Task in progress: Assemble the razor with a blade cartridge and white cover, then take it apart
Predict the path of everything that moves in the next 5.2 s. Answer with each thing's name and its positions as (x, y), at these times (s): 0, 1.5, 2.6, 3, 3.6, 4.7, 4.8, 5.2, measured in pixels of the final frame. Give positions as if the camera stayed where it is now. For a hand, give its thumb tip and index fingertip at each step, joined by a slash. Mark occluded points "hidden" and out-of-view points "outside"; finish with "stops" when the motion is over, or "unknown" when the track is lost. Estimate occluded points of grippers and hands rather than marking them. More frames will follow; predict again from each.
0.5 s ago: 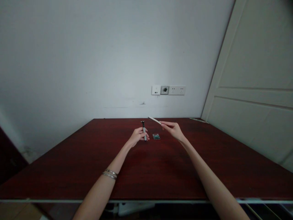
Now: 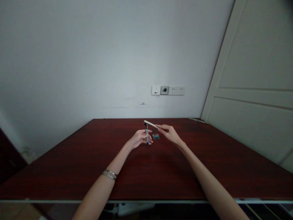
gray and black razor handle: (147, 133) (146, 133) (143, 129) (143, 129) (144, 130) stops
white toothbrush: (157, 127) (160, 125) (160, 125) (159, 125) (157, 127) (156, 121) stops
left hand: (149, 135)/(151, 132) (148, 135)/(149, 133) (145, 133)/(144, 128) (145, 133)/(145, 128) (146, 133)/(146, 130) (149, 132)/(150, 131) stops
right hand: (159, 130)/(155, 125) (163, 128)/(159, 124) (162, 127)/(158, 123) (162, 127)/(158, 123) (160, 129)/(156, 126) (158, 123)/(155, 120) stops

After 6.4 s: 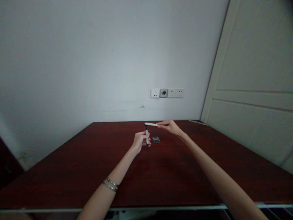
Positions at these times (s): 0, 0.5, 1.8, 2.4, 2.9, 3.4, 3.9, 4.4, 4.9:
white toothbrush: (157, 125) (157, 125) (159, 129) (161, 128) (162, 128) (155, 133) (153, 139) stops
right hand: (159, 127)/(157, 124) (158, 126)/(155, 123) (163, 130)/(158, 128) (165, 130)/(160, 127) (165, 131)/(161, 128) (155, 136)/(154, 139) (153, 139)/(153, 145) stops

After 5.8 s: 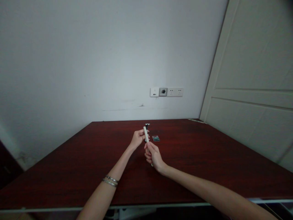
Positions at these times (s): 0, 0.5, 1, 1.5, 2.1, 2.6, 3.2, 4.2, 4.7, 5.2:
white toothbrush: (148, 142) (151, 135) (149, 138) (158, 126) (156, 132) stops
right hand: (148, 140)/(147, 145) (150, 137)/(149, 142) (149, 138)/(147, 143) (159, 128)/(156, 123) (157, 133)/(153, 126) stops

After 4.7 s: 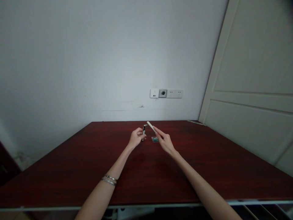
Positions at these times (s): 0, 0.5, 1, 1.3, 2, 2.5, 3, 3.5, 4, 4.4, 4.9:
white toothbrush: (156, 133) (154, 132) (156, 131) (154, 132) (155, 134) (154, 135) (152, 133) (151, 137) (160, 135) stops
right hand: (156, 134)/(153, 127) (155, 135)/(152, 128) (158, 135)/(155, 127) (155, 136)/(152, 128) (157, 137)/(154, 129) (155, 138)/(152, 130) (153, 137)/(151, 128) (153, 142)/(149, 133) (163, 138)/(156, 132) (161, 140)/(155, 134) (160, 138)/(154, 133)

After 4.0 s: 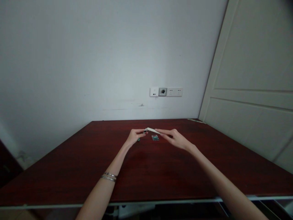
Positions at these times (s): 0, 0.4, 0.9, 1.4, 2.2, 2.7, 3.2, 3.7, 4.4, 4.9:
white toothbrush: (159, 133) (157, 136) (157, 134) (159, 132) (157, 125) (156, 124) (158, 125) (159, 124) (160, 126) (161, 129)
right hand: (162, 136)/(156, 130) (161, 137)/(154, 132) (160, 136)/(153, 131) (162, 135)/(155, 129) (157, 126)/(153, 122) (157, 125)/(153, 121) (158, 126)/(155, 121) (159, 126)/(156, 121) (160, 126)/(158, 128) (161, 129)/(160, 132)

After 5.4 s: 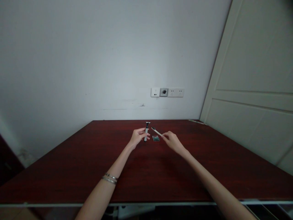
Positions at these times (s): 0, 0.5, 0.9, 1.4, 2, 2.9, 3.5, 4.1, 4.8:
white toothbrush: (162, 136) (163, 142) (162, 146) (155, 149) stops
right hand: (162, 136)/(161, 137) (163, 141)/(162, 144) (163, 146)/(162, 149) (156, 149)/(153, 149) (155, 151)/(152, 150) (157, 137)/(156, 137) (156, 138)/(155, 138) (156, 138)/(155, 138) (155, 134)/(155, 134)

